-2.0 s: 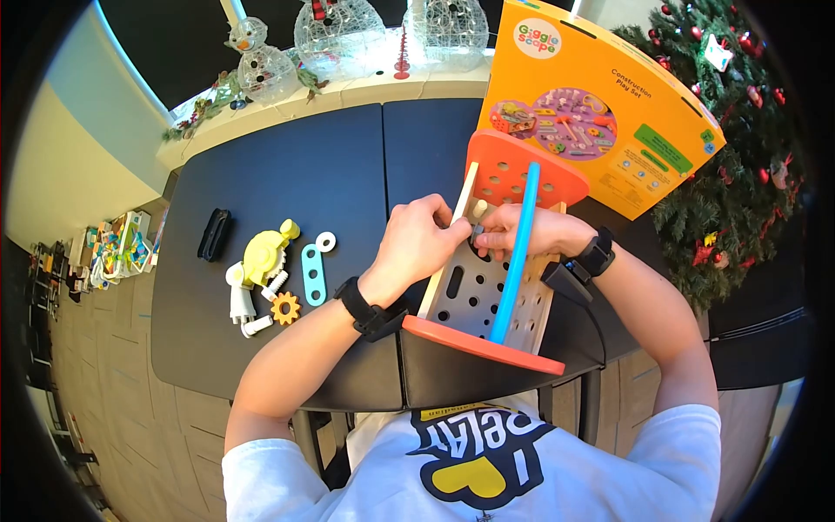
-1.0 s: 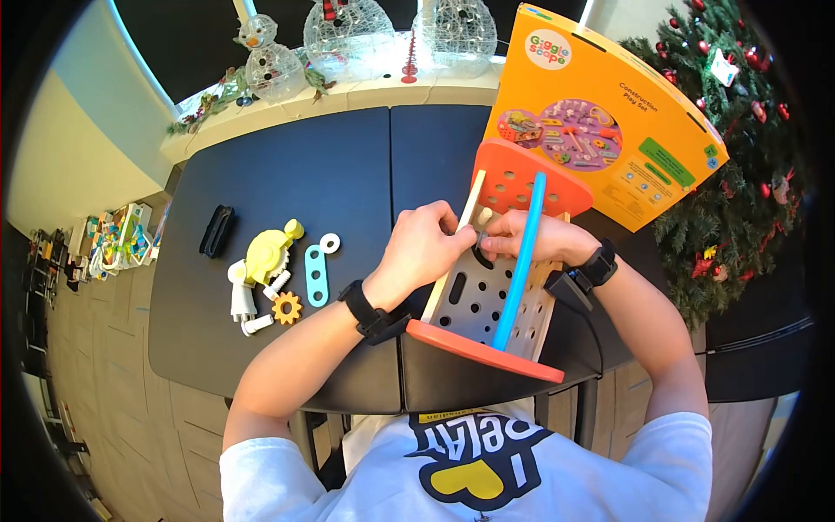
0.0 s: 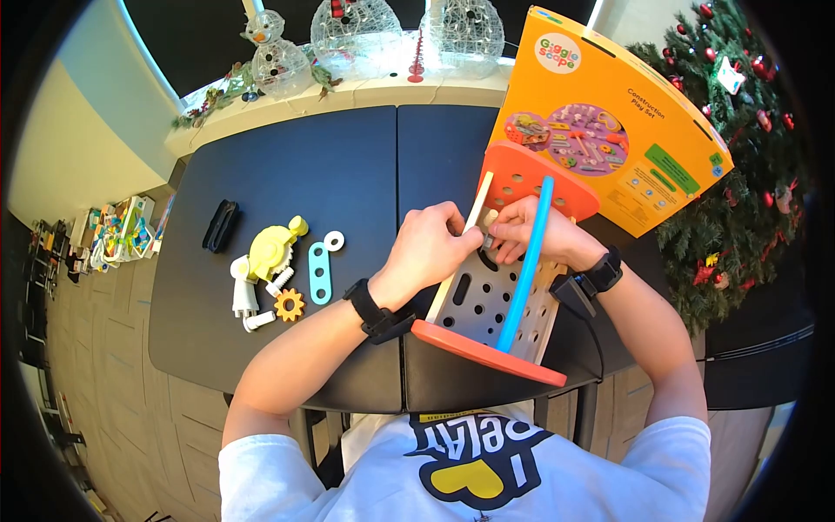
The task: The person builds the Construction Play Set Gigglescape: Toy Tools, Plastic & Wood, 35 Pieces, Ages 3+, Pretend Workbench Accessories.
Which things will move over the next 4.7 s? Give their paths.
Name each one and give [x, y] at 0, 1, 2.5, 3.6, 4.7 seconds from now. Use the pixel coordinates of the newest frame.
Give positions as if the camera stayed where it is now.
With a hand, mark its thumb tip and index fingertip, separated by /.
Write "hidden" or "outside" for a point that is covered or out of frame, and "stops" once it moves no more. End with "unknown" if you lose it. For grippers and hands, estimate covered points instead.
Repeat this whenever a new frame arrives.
left hand: [474, 233]/[456, 235] [475, 233]/[456, 234] [473, 228]/[452, 206] stops
right hand: [487, 223]/[488, 240] [481, 223]/[487, 250] [491, 197]/[489, 233] [488, 200]/[488, 230] [482, 219]/[487, 237]

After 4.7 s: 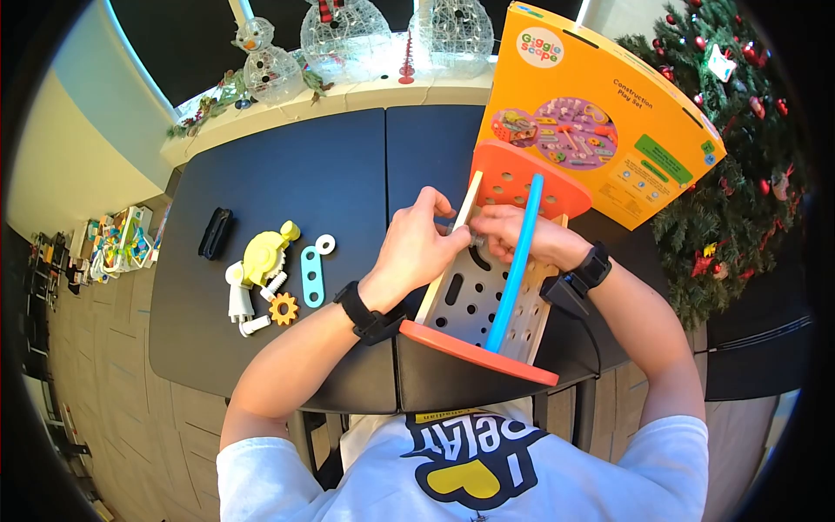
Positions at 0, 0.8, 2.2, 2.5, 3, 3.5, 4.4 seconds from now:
wooden toy toolbox with red ends and blue handle: [498, 268] [497, 267] [497, 265] [497, 263] [492, 262] [497, 261] [452, 215]
gray toy nut: [478, 240] [476, 236] hidden hidden [474, 236] [474, 233] [462, 177]
gray toy bolt: [444, 230] [444, 229] [443, 226] [442, 225] [436, 225] [445, 214] [465, 188]
left hand: [462, 230]/[442, 211] [463, 230]/[442, 211] [462, 228]/[443, 210] [461, 227]/[442, 210] [460, 227]/[438, 217] [393, 255]/[389, 285] [326, 163]/[370, 182]
right hand: [471, 223]/[477, 240] [470, 244]/[476, 238] [464, 226]/[472, 247] [464, 241]/[471, 240] [488, 241]/[483, 238] [549, 163]/[544, 153] [553, 142]/[527, 172]

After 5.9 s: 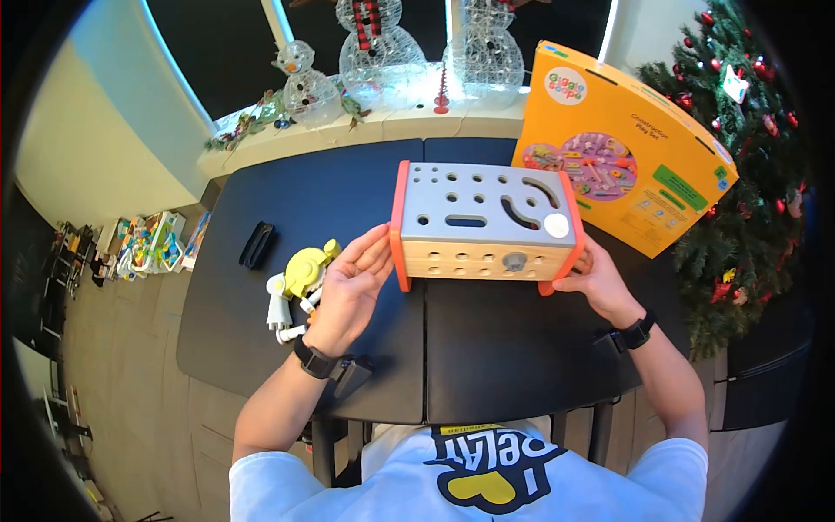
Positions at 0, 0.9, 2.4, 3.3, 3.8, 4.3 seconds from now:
orange toy gear: [322, 331] [322, 331] [320, 320] [389, 309] [437, 306] [453, 288]
white toy bolt: [291, 333] hidden [288, 294] [374, 322] [437, 299] [453, 280]
left hand: [379, 280]/[382, 222] [314, 313]/[310, 296] [291, 303]/[282, 290] [385, 344]/[377, 304] [444, 327]/[432, 291] [450, 305]/[443, 272]
right hand: [553, 286]/[556, 225] [526, 279]/[520, 250] [330, 332]/[330, 305] [394, 334]/[383, 290] [445, 325]/[447, 295] [462, 309]/[462, 278]

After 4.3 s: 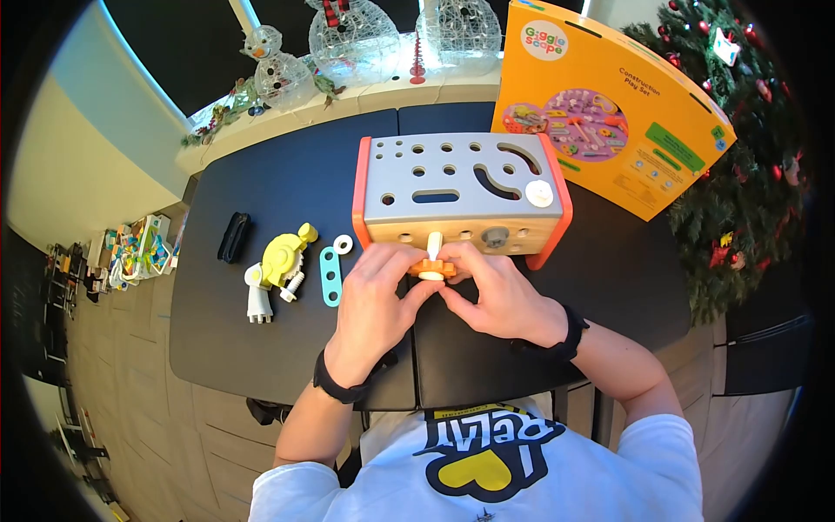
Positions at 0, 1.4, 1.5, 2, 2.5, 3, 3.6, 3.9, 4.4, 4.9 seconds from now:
wooden toy toolbox with red ends and blue handle: [459, 196] [463, 194] [464, 195] [463, 194] [463, 193] [461, 193] [452, 193] [450, 197] [448, 214] [446, 214]
orange toy gear: [432, 269] [443, 245] [444, 245] [444, 242] [445, 237] [438, 270] stops
white toy bolt: [432, 260] [438, 254] [438, 253] [438, 249] [440, 247] [440, 282] stops
yellow toy circular saw with white mount: [279, 262] [279, 262] [279, 262] [279, 262] [279, 262] [279, 262] [280, 269] [260, 224] [317, 149] [350, 157]
left hand: [431, 286]/[421, 252] [425, 254]/[430, 204] [427, 254]/[431, 207] [427, 250]/[432, 205] [431, 251]/[435, 204] [307, 209]/[293, 190] [268, 304]/[257, 267] [253, 254]/[240, 228] [344, 154]/[330, 105] [365, 157]/[355, 127]
right hand: [445, 290]/[442, 256] [443, 275]/[442, 234] [440, 274]/[440, 234] [442, 267]/[438, 225] [461, 294]/[458, 218] [527, 224]/[524, 172] [512, 225]/[500, 175] [514, 230]/[503, 178] [514, 243]/[497, 193] [516, 239]/[499, 192]

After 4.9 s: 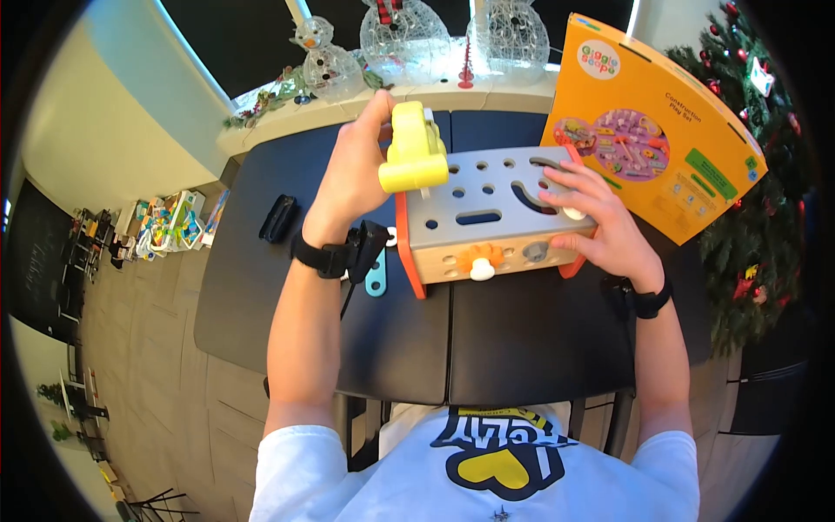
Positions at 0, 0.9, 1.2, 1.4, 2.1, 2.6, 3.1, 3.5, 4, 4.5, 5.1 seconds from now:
wooden toy toolbox with red ends and blue handle: [491, 217] [515, 215] [524, 214] [526, 213] [522, 212] [518, 215] [524, 212] [519, 195] [508, 170] [503, 187] [510, 224]
orange toy gear: [480, 258] [480, 258] [480, 258] [480, 258] [480, 258] [480, 258] [480, 258] [498, 217] [481, 150] [466, 152] [467, 180]
white toy bolt: [481, 269] [481, 269] [481, 269] [481, 269] [481, 269] [481, 269] [481, 269] [505, 224] [487, 146] [479, 138] [476, 168]
white toy bolt: hidden [338, 259] [338, 253] [357, 234] [422, 199] [425, 200] [425, 200] [416, 174] [412, 155] hidden hidden
yellow toy circular saw with white mount: [414, 149] [468, 155] [468, 155] [468, 155] [468, 155] [468, 155] [468, 155] [438, 92] [429, 57] [425, 94] [430, 139]
white round toy nut: [391, 236] [391, 236] [391, 236] [391, 236] hidden hidden [405, 241] [420, 241] [415, 220] [400, 228] [420, 237]
left hand: [423, 152]/[416, 122] [341, 254]/[336, 230] [338, 253]/[335, 248] [352, 236]/[349, 234] [418, 206]/[415, 193] [386, 230]/[385, 211] [407, 254]/[405, 233] [426, 250]/[417, 232] [420, 229]/[409, 208] [408, 239]/[393, 211] [431, 252]/[410, 216]
right hand: [556, 246]/[544, 199] [578, 237]/[565, 193] [588, 231]/[579, 191] [586, 231]/[581, 190] [585, 232]/[579, 191] [579, 246]/[571, 193] [532, 257]/[490, 240] [538, 230]/[477, 188] [502, 175]/[466, 114] [487, 183]/[461, 125] [484, 225]/[451, 170]

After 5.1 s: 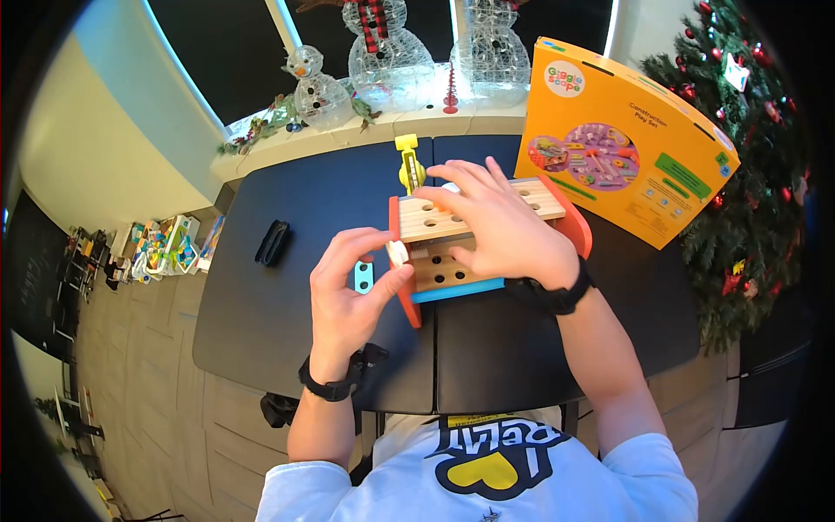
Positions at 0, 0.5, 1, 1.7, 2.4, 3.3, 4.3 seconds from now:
white round toy nut: [398, 254] [422, 251] [440, 258] [431, 253] stops
left hand: [408, 267]/[389, 236] [431, 265]/[412, 241] [385, 241]/[383, 239] [399, 249]/[398, 247] [397, 250]/[397, 246] [394, 249]/[398, 246] [402, 253]/[400, 249]
right hand: [457, 242]/[424, 194] [435, 268]/[425, 236] [447, 268]/[449, 256] [435, 258]/[429, 245] [435, 257]/[432, 248] [438, 253]/[435, 247] [436, 252]/[426, 240]

